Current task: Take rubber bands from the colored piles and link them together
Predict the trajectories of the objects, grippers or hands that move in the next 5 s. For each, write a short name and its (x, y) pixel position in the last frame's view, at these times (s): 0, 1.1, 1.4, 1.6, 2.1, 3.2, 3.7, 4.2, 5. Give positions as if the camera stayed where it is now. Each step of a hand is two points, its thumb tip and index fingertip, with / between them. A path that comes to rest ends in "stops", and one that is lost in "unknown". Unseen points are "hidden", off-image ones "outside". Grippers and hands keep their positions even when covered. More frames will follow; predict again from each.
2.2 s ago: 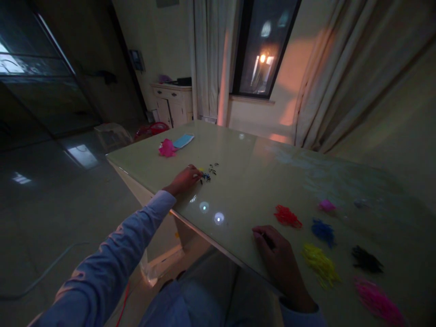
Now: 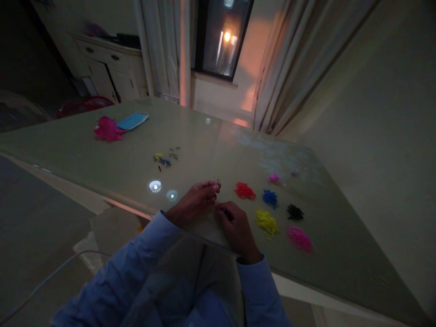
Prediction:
left hand: (220, 188)/(218, 188) (220, 188)/(218, 191) (220, 187)/(220, 193) (221, 186)/(219, 193) (226, 189)/(223, 196) (297, 202)/(295, 206) (295, 207)/(292, 212) (298, 204)/(296, 206) (192, 192)/(195, 194)

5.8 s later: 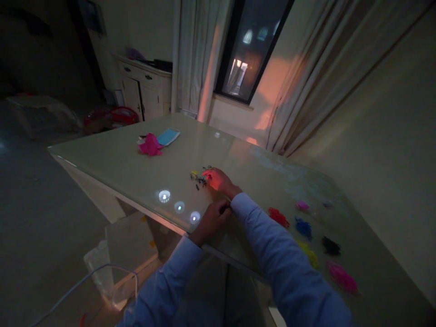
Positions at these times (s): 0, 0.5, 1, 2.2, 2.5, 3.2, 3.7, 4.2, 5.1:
blue rubber band: hidden hidden hidden (271, 212) (280, 221) (294, 235) (313, 242) (314, 243) (307, 230)
left hand: (229, 210)/(232, 212) (229, 208)/(232, 210) (228, 208)/(233, 209) (230, 206)/(230, 205) (229, 206)/(228, 204) stops
right hand: (209, 177)/(202, 176) (206, 177)/(204, 182) (214, 175)/(209, 175) (269, 217)/(265, 216) (280, 223)/(277, 223) (295, 238)/(289, 239) (322, 251)/(307, 247) (324, 252)/(311, 247) (313, 232)/(308, 231)

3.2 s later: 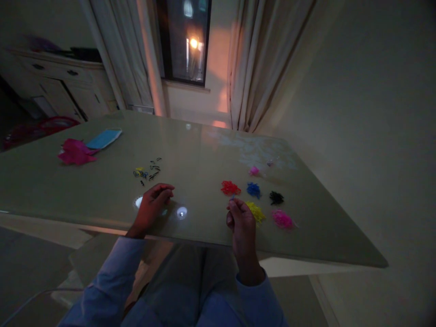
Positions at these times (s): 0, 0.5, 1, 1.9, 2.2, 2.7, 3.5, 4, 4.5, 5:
blue rubber band: (232, 198) (242, 200) (245, 199) (257, 190) hidden hidden hidden hidden hidden hidden
black rubber band: (142, 183) (142, 183) (142, 183) (142, 183) (142, 183) (142, 183) (151, 185) (158, 186) (183, 190) (210, 190)
left hand: (171, 190)/(173, 189) (171, 190)/(173, 190) (172, 190)/(173, 189) (171, 190)/(172, 190) (172, 190)/(173, 190) (169, 190)/(171, 189) (141, 183)/(145, 184) (154, 184)/(159, 188) (178, 187)/(184, 190) (206, 188)/(210, 191)
right hand: (230, 201)/(230, 203) (246, 204)/(241, 205) (250, 204)/(245, 204) (260, 190)/(258, 191) (260, 192)/(258, 192) (211, 218)/(208, 217) stops

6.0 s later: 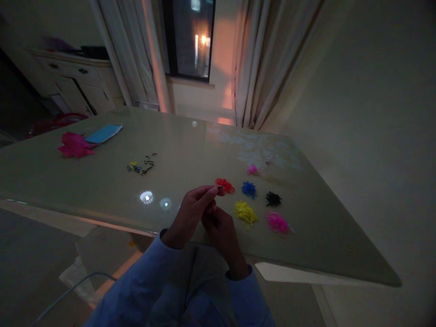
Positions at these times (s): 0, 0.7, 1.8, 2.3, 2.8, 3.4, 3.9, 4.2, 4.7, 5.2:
black rubber band: (221, 188) (250, 179) hidden hidden hidden (260, 181) (285, 191) (281, 197) hidden hidden
left hand: (220, 188)/(224, 192) (247, 181)/(247, 182) (249, 188)/(250, 188) (253, 186)/(250, 189) (251, 185)/(249, 188) (261, 177)/(259, 181) (284, 191)/(283, 194) (278, 194)/(278, 198) (278, 184)/(276, 187) (193, 188)/(194, 191)
right hand: (204, 215)/(205, 221) (205, 220)/(198, 214) (209, 218)/(207, 220) (211, 214)/(209, 214) (212, 215)/(209, 214) (211, 216)/(206, 213) (212, 211)/(215, 196) (214, 209)/(222, 190) (210, 215)/(208, 205) (207, 214)/(206, 215)

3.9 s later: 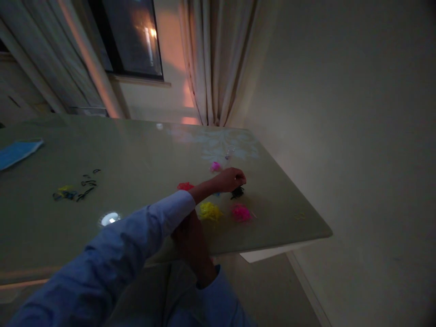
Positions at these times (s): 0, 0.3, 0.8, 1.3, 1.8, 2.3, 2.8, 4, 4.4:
black rubber band: (88, 192) (88, 192) (88, 192) (88, 192) (88, 192) (88, 192) (88, 192) (81, 180) (103, 188)
left hand: (242, 182)/(242, 185) (239, 186)/(240, 189) (234, 177)/(234, 180) (143, 202)/(146, 206) (115, 220)/(120, 222) (115, 221)/(122, 221) (114, 219)/(119, 221) (113, 219)/(120, 219) (109, 218)/(116, 219)
right hand: (169, 222)/(174, 205) (171, 220)/(180, 196) (168, 227)/(166, 217) (165, 228)/(164, 228) (161, 227)/(163, 226) (107, 201)/(107, 196) (103, 182)/(99, 181) (86, 180)/(95, 185) (105, 190)/(120, 195)

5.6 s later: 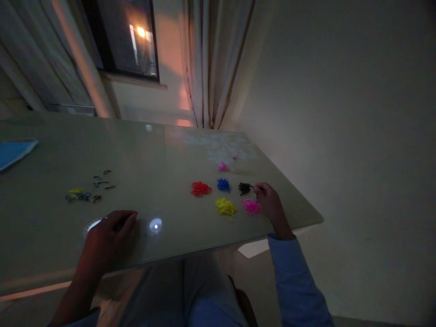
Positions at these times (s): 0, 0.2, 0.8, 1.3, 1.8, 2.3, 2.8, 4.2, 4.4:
left hand: (135, 216)/(135, 217) (135, 216)/(135, 218) (136, 216)/(135, 217) (135, 211)/(139, 214) (106, 202)/(112, 196) (94, 202)/(105, 197) (87, 203)/(99, 200) (172, 194)/(169, 192) (177, 193)/(174, 192)
right hand: (255, 187)/(254, 189) (255, 187)/(253, 189) (251, 185)/(249, 187) (179, 221)/(177, 225) (173, 224)/(174, 228) stops

